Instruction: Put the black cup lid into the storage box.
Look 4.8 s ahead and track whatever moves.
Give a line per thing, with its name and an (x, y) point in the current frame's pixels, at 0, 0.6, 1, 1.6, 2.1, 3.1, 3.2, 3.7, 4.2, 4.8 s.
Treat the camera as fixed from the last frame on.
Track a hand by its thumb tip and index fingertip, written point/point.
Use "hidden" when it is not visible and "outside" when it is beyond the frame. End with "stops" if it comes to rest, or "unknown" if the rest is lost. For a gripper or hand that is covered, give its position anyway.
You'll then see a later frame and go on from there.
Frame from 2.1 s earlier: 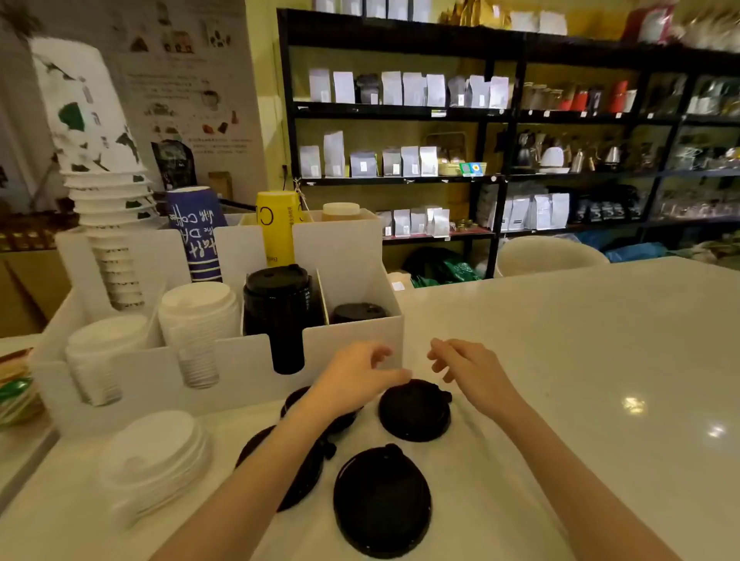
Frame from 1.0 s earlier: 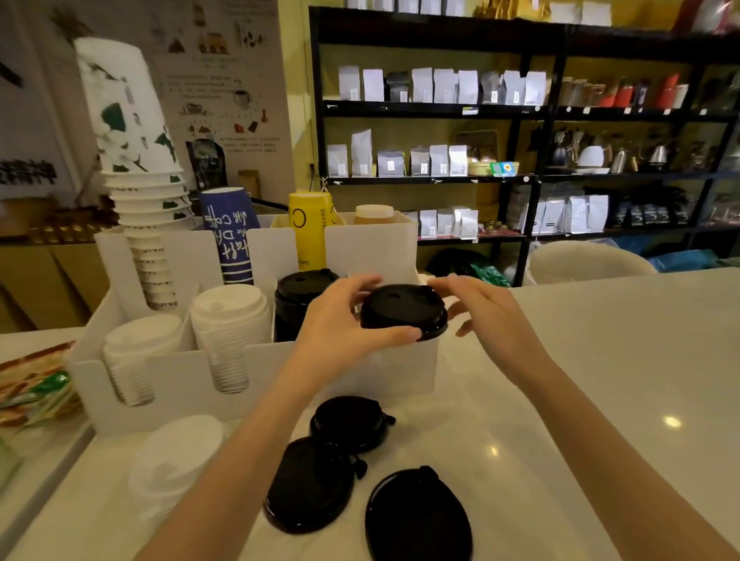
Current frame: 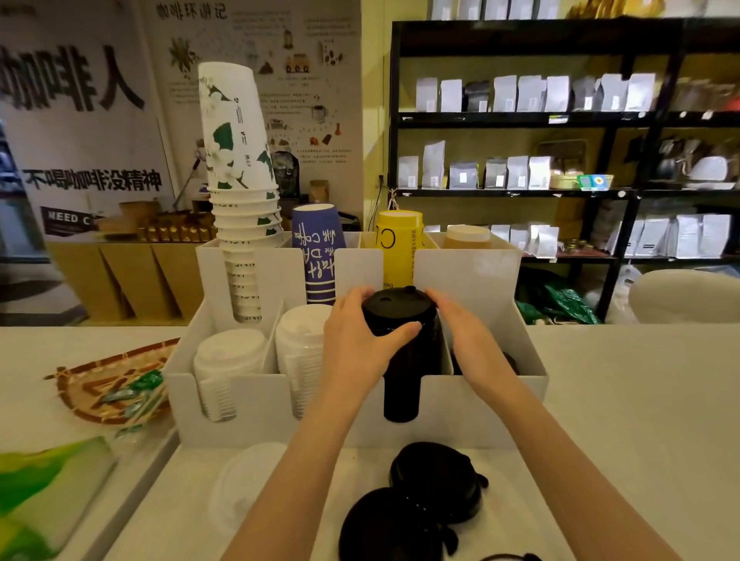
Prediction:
black cup lid: (436, 479) (436, 479) (436, 479) (435, 486) (437, 438) (397, 303) (398, 305) (400, 306) (412, 320) (407, 324)
left hand: (419, 322)/(380, 284) (416, 324)/(385, 289) (453, 364)/(436, 332) (454, 519)/(416, 427) (450, 462)/(419, 388) (408, 319)/(380, 280) (407, 321)/(384, 282) (405, 323)/(380, 289) (447, 329)/(430, 282) outside/(521, 503)
right hand: (438, 293)/(413, 287) (451, 293)/(436, 274) (473, 339)/(450, 341) (485, 442)/(461, 446) (495, 418)/(480, 437) (438, 292)/(412, 279) (436, 293)/(411, 284) (432, 302)/(413, 294) (489, 382)/(500, 330) outside

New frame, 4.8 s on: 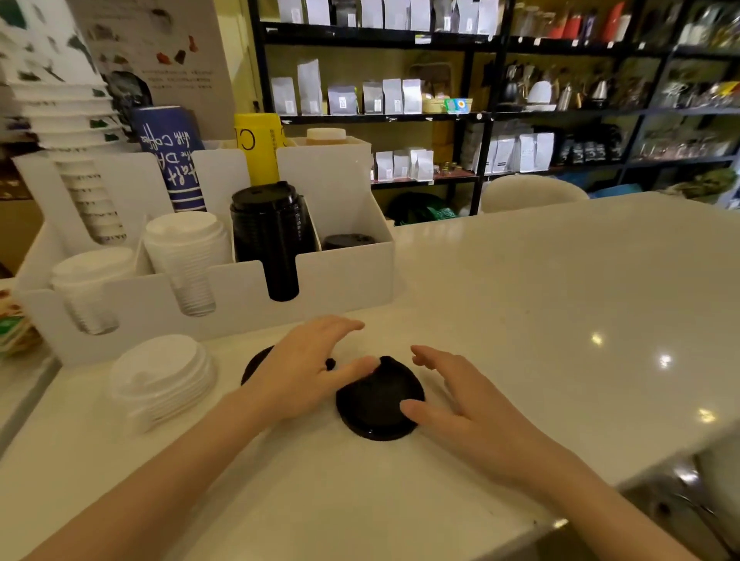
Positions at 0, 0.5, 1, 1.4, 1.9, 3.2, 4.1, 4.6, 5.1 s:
black cup lid: (380, 398) (381, 394) (353, 306) (304, 198) (269, 187) (262, 192) (262, 192) hidden hidden
black cup lid: (268, 369) (268, 369) (268, 369) (268, 369) (268, 369) (268, 369) (287, 367) (261, 204) (258, 178)
left hand: (382, 360)/(372, 319) (397, 438)/(379, 364) (368, 333)/(342, 260) (304, 207)/(268, 170) (252, 181)/(237, 161) (261, 222)/(234, 188) (311, 390)/(287, 326) (294, 229)/(253, 180) (284, 191)/(248, 164)
right hand: (402, 398)/(407, 336) (391, 424)/(390, 368) (359, 330)/(358, 276) (303, 203)/(303, 169) (273, 203)/(266, 173) (281, 226)/(290, 170) (312, 344)/(300, 340) (298, 180)/(283, 169) (285, 166)/(279, 156)

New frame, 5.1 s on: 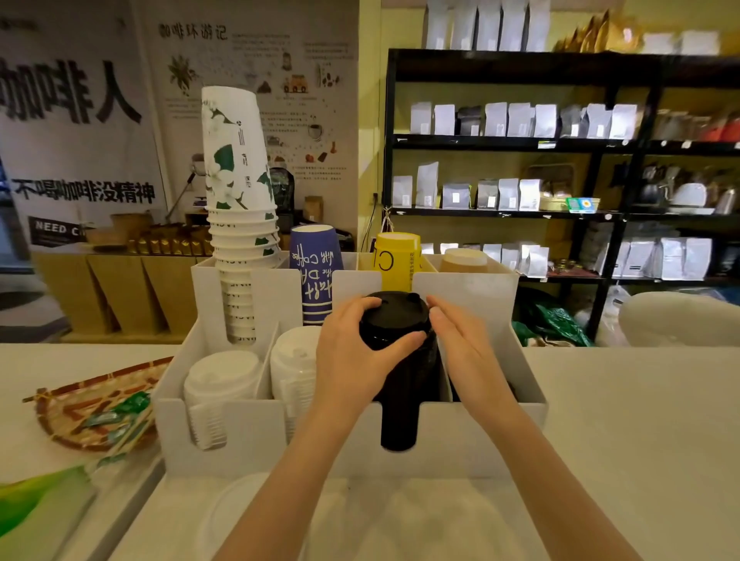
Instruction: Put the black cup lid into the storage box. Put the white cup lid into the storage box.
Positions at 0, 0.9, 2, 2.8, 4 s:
stack of white cup lids: (243, 520) (243, 520) (243, 520) (235, 513) (219, 362)
left hand: (423, 334)/(387, 297) (420, 345)/(390, 304) outside/(216, 456) outside/(217, 462) (225, 386)/(205, 339)
right hand: (429, 307)/(419, 289) (436, 316)/(413, 307) (276, 489)/(271, 438) (268, 485)/(251, 455) (240, 329)/(239, 324)

